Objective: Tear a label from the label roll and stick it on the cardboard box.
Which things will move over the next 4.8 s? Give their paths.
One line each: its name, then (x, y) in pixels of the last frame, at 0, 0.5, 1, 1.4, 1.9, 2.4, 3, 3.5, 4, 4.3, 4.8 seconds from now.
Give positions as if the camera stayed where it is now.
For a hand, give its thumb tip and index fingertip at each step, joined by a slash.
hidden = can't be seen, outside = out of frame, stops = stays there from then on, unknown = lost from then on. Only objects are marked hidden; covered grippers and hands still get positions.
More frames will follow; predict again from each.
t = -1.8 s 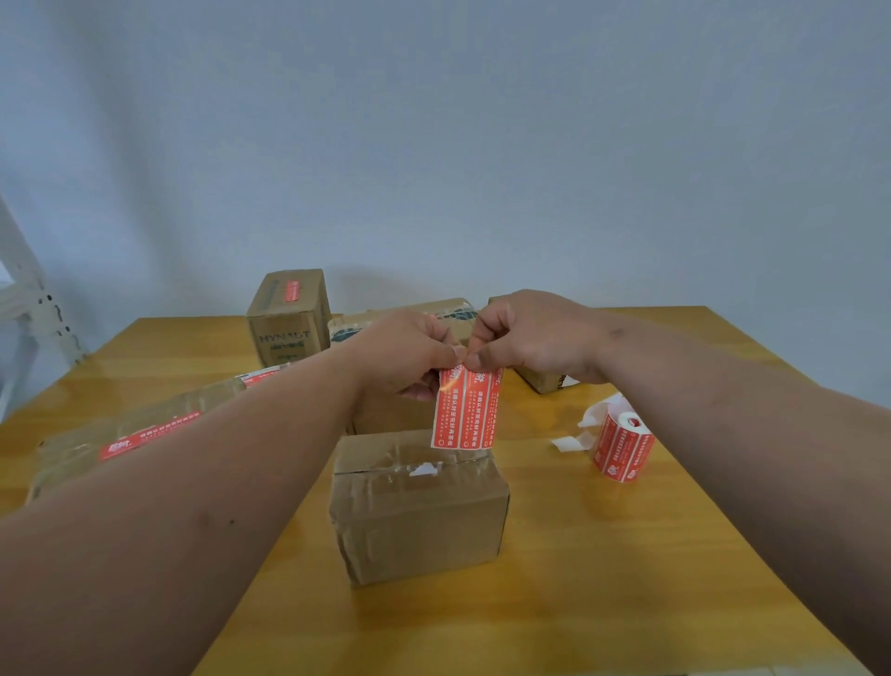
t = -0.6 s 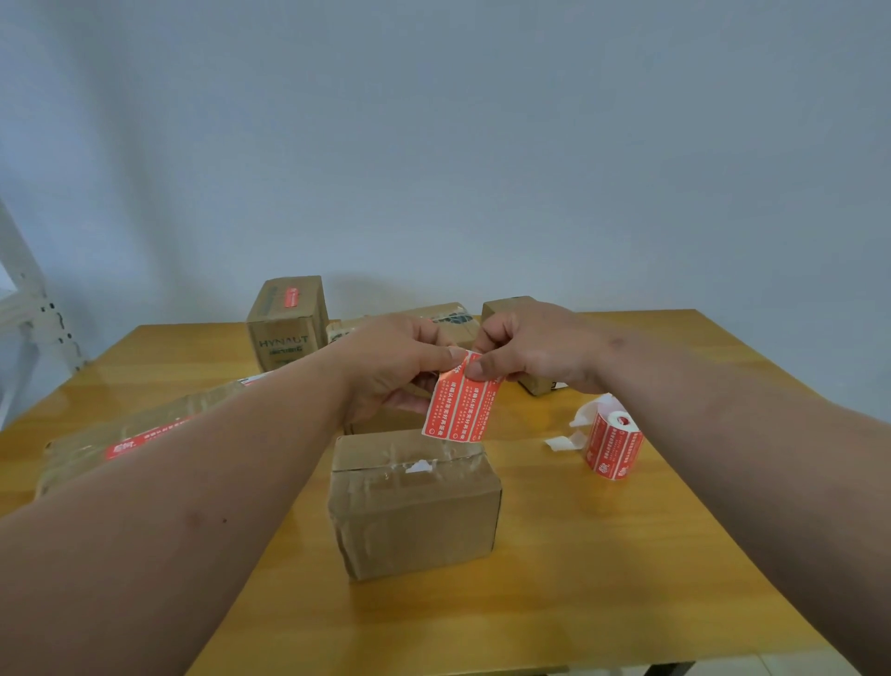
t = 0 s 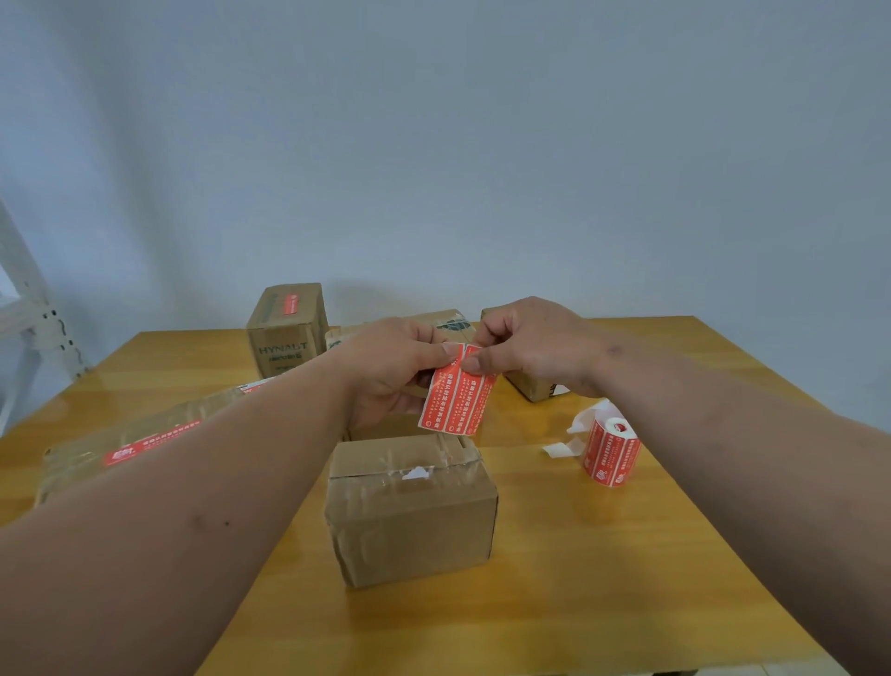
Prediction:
single red label: (439, 396) (442, 393) (440, 388) (443, 384) (450, 382) (449, 373) (452, 368) (451, 363) (453, 339) (460, 344) (465, 339)
strip of two red labels: (468, 393) (477, 391) (471, 385) (479, 387) (483, 383) (484, 375) (485, 375) (486, 365) (490, 343) (499, 344) (506, 341)
right hand: (457, 364)/(476, 363) (458, 370)/(477, 373) (453, 363)/(463, 367) (456, 365)/(467, 365) (456, 377)/(467, 371) (457, 367)/(469, 363) (467, 378)/(468, 365) (464, 372)/(469, 356) (479, 341)/(478, 333) (475, 365)/(478, 344) (482, 358)/(480, 344)

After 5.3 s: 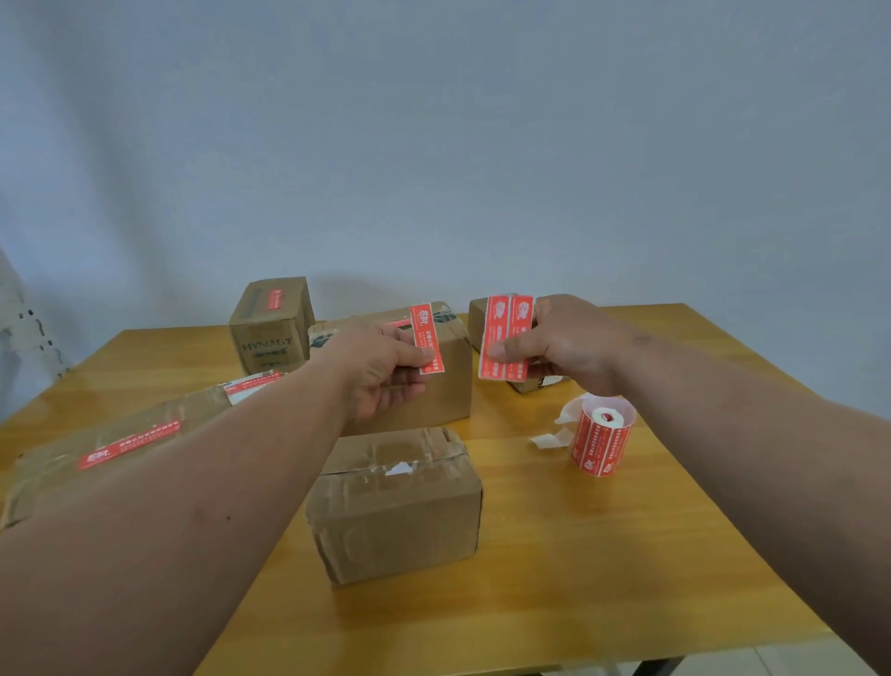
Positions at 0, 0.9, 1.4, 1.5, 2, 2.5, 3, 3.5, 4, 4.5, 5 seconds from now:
single red label: (427, 339) (452, 370) (444, 359) (441, 361) (427, 364) (403, 361) (417, 371) (534, 343) (520, 341) (489, 348) (437, 342)
strip of two red labels: (507, 337) (507, 481) stops
white label backing paper: hidden hidden hidden hidden hidden hidden (411, 364) (417, 381) (509, 387) (492, 428) (492, 428)
left hand: (433, 360)/(429, 353) (450, 393)/(446, 385) (424, 399)/(423, 401) (421, 398)/(419, 402) (410, 393)/(410, 398) (404, 383)/(405, 388) (405, 380)/(411, 384) (403, 374)/(408, 377) (518, 400)/(503, 392) (500, 364)/(485, 338) (416, 332)/(415, 333)
right hand: (486, 356)/(496, 338) (451, 351)/(455, 338) (449, 347)/(447, 333) (447, 349)/(445, 333) (431, 347)/(442, 316) (408, 376)/(417, 380) (435, 365)/(444, 373) (563, 331)/(577, 340) (550, 339)/(562, 346) (507, 343)/(522, 344) (447, 329)/(458, 337)

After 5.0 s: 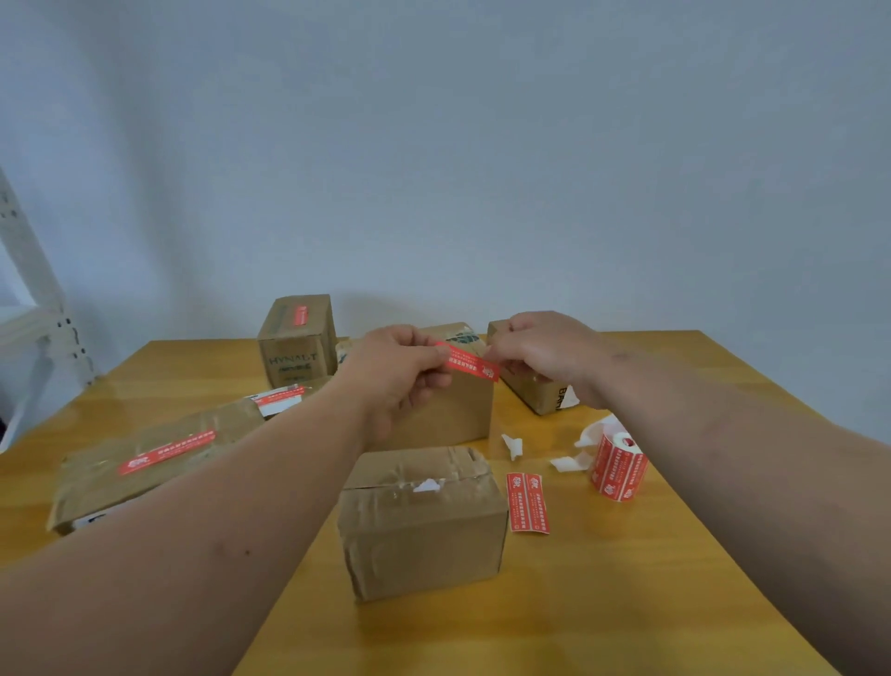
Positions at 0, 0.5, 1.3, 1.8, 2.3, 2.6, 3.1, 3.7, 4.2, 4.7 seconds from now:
single red label: (466, 362) (440, 369) (432, 411) (422, 458) (422, 464) (420, 469) (422, 479) stops
left hand: (446, 352)/(446, 353) (411, 371)/(407, 363) (431, 407)/(421, 417) (397, 466)/(405, 443) (388, 475)/(403, 462) (385, 477)/(395, 445) (395, 476)/(399, 431) stops
right hand: (476, 351)/(486, 358) (458, 376)/(469, 372) (442, 407)/(442, 408) (447, 451)/(452, 446) (452, 456)/(455, 453) (453, 464)/(454, 452) (455, 472)/(451, 459) (450, 472)/(448, 462) stops

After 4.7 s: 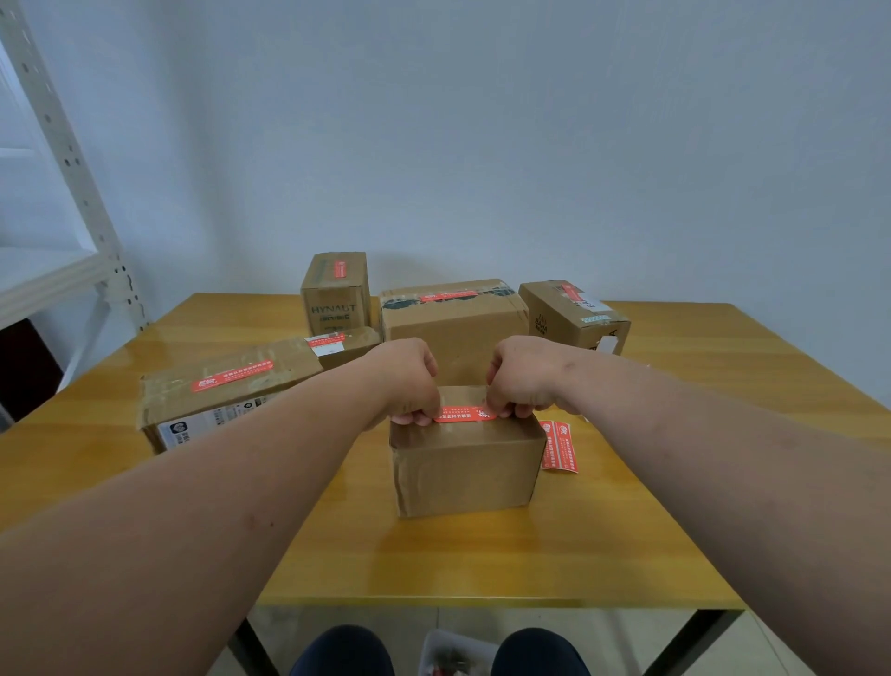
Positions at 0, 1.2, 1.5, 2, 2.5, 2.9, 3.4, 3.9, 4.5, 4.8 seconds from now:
small plain cardboard box: (466, 454) (466, 454) (466, 454) (466, 454) (466, 454) (471, 424) (471, 393) (472, 396) (464, 379) (467, 351)
large cardboard box with dark tape: (455, 333) (455, 333) (455, 333) (455, 333) (455, 333) (455, 333) (455, 333) (455, 333) (450, 305) (448, 288)
single red label: (465, 414) (461, 415) (459, 417) (461, 423) (457, 416) (468, 318) stops
left hand: (436, 409)/(439, 369) (424, 401)/(432, 387) (430, 408)/(434, 386) (449, 405)/(437, 388) (416, 401)/(425, 382) (449, 425)/(435, 362) (443, 333)/(423, 355) (443, 340)/(416, 363) (450, 373)/(441, 345) (457, 343)/(446, 320)
right hand: (489, 407)/(488, 403) (490, 399)/(498, 387) (493, 412)/(493, 397) (478, 410)/(491, 405) (484, 419)/(483, 386) (500, 425)/(482, 353) (481, 353)/(489, 333) (501, 392)/(493, 319) (498, 371)/(482, 342) (500, 335)/(486, 318)

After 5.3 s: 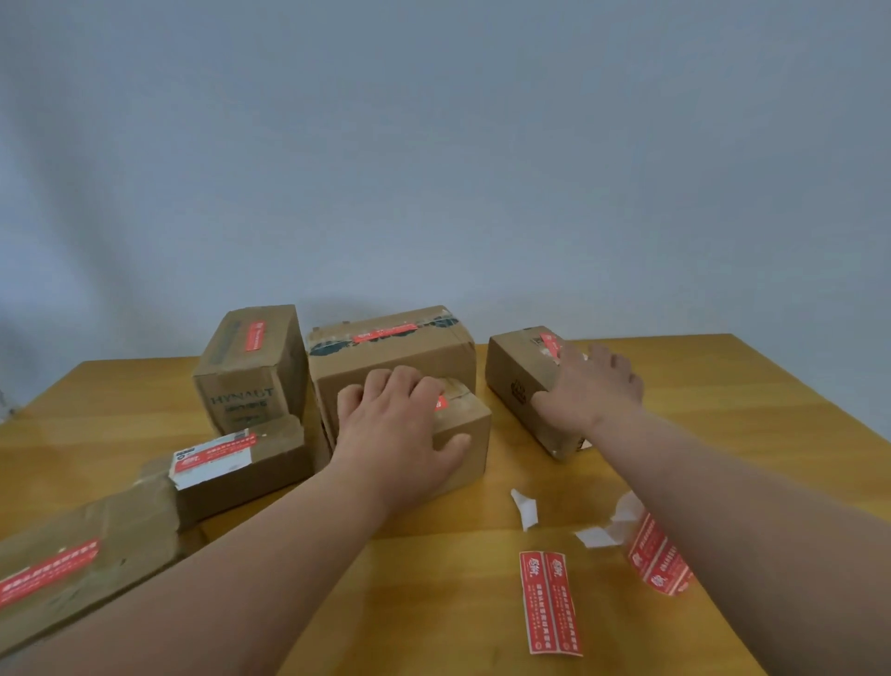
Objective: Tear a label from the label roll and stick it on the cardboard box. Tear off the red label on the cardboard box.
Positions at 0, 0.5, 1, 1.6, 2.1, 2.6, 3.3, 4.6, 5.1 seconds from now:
small plain cardboard box: (443, 439) (447, 446) (398, 510) stops
BAHA cardboard box: (543, 387) (558, 371) (446, 413) outside outside outside stops
single red label: (551, 344) (551, 344) (551, 344) (551, 344) (403, 506) (408, 511) (415, 512) (400, 433) (410, 436)
left hand: (470, 422)/(447, 377) (469, 392)/(457, 360) (263, 319)/(257, 310) (345, 662)/(349, 563) (350, 671)/(348, 570) (320, 625)/(335, 605) (334, 585)/(329, 603) (324, 533)/(329, 512) (328, 538)/(328, 538)
right hand: (541, 393)/(564, 347) (559, 388)/(604, 341) (512, 474)/(531, 324) outside/(450, 546) (384, 623)/(399, 574) (386, 616)/(392, 591) (398, 611)/(388, 589) (471, 534)/(421, 555) (404, 583)/(418, 596)

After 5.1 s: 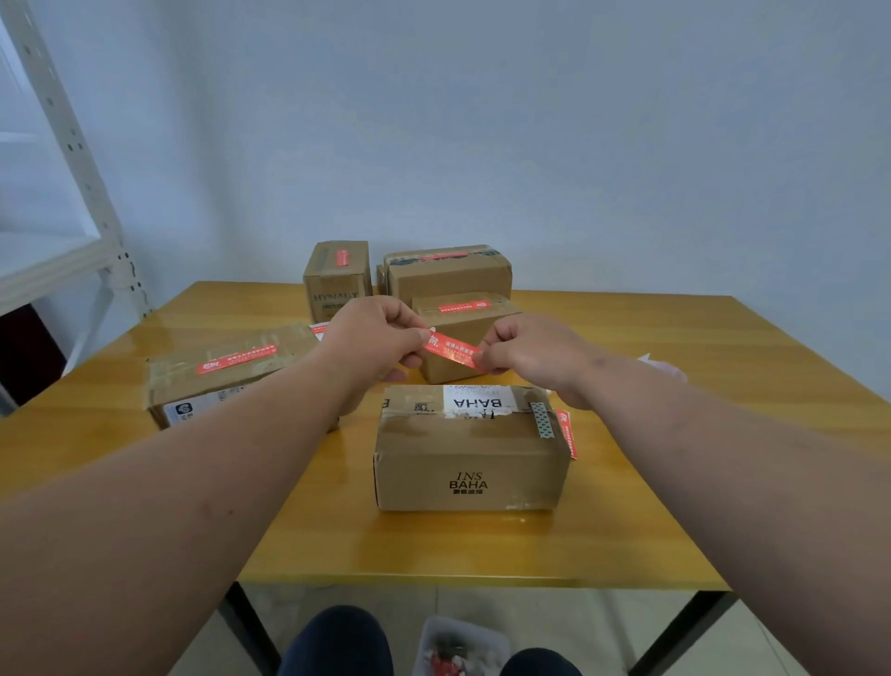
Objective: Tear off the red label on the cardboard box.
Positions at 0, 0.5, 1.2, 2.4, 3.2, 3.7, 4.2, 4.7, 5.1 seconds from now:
single red label: (452, 348) (453, 363) (459, 386) (461, 411) (459, 415) stops
left hand: (427, 333)/(427, 333) (424, 356)/(437, 349) (432, 381)/(425, 389) (436, 406)/(424, 395) (436, 406)/(422, 400) (430, 415)/(432, 384) (438, 420)/(434, 386) (430, 407)/(434, 384) (437, 404)/(432, 383)
right hand: (470, 360)/(478, 368) (474, 360)/(483, 370) (479, 376)/(500, 387) (481, 396)/(496, 407) (478, 405)/(495, 410) (484, 412)/(493, 401) (473, 430)/(485, 406) (489, 416)/(484, 407) (486, 424)/(482, 407)

